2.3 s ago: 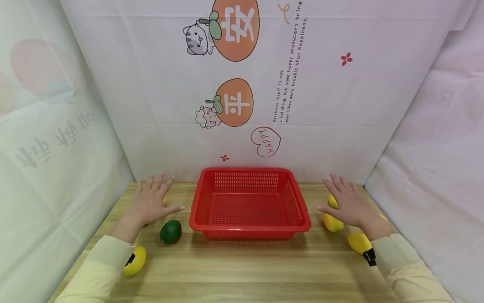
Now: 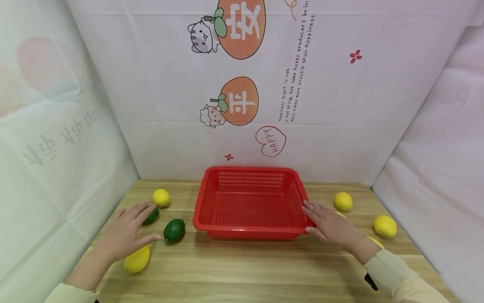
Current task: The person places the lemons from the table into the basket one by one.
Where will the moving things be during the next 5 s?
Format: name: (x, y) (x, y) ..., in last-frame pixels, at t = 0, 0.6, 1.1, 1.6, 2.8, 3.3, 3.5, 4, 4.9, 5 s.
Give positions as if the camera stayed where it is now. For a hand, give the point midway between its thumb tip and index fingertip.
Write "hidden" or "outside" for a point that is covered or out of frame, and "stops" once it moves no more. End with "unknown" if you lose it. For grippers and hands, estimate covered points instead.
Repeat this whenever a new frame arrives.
yellow lemon: (137, 258) (137, 258) (137, 258) (137, 258) (139, 256) (140, 256) (140, 255) (142, 247) (147, 231) (148, 227)
left hand: (162, 221) (151, 229) (151, 239) (154, 248) (154, 255) (154, 255) (153, 254) (154, 246) (156, 230) (157, 226)

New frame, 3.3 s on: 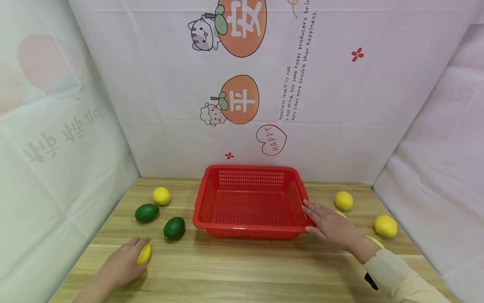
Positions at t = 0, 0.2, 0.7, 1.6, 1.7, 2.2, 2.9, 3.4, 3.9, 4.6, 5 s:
yellow lemon: (140, 254) (139, 253) (141, 245) (146, 229) (148, 225) (158, 215) (174, 204) (189, 201) (202, 199) (217, 197) (224, 197)
left hand: (153, 253) (152, 252) (154, 244) (156, 228) (157, 224) (166, 214) (183, 205) (201, 201) (212, 200) (226, 198) (234, 199)

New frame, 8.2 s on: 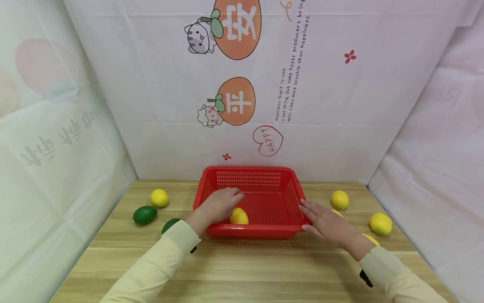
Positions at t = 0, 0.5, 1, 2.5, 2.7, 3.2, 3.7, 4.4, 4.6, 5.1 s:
left hand: (244, 205) (240, 204) (236, 201) (200, 196) (193, 197) (186, 203) (187, 211) (188, 221) (188, 223) (189, 225)

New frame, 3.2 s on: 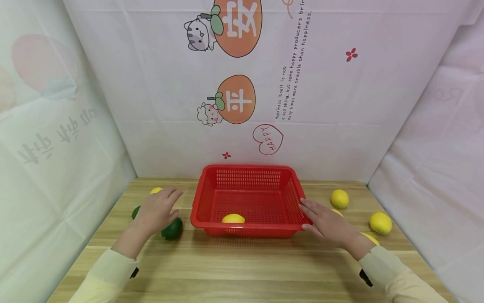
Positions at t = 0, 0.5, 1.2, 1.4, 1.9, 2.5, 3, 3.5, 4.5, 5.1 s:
green lemon: (172, 228) (172, 228) (174, 227) (174, 228) (175, 227) (175, 228) (175, 228) (174, 225) (170, 211) (169, 205)
left hand: (185, 202) (186, 210) (187, 220) (187, 222) (189, 224) (187, 228) (187, 229) (187, 225) (182, 212) (181, 207)

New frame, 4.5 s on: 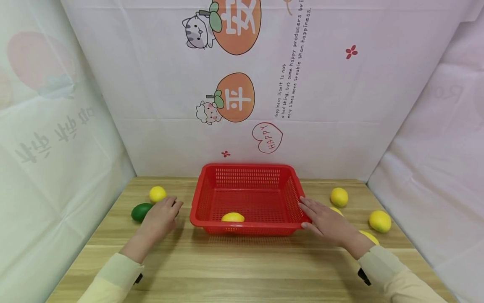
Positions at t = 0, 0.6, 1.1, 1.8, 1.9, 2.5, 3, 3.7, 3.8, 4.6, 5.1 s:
green lemon: (169, 210) (168, 204) (169, 196) (178, 190) (179, 189) (195, 184) (207, 184) (217, 184) (220, 184) (229, 186) (232, 190)
left hand: (181, 211) (180, 206) (181, 197) (192, 190) (194, 189) (212, 186) (222, 184) (232, 187) (234, 187) (242, 190) (244, 193)

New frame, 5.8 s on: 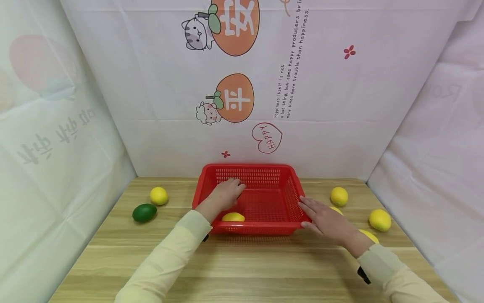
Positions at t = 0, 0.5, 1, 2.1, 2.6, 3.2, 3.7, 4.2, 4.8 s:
green lemon: (233, 194) (234, 196) hidden (228, 203) stops
left hand: (246, 196) (247, 196) (245, 196) (239, 194) (234, 188) (214, 186) (202, 187) (182, 192) (166, 196)

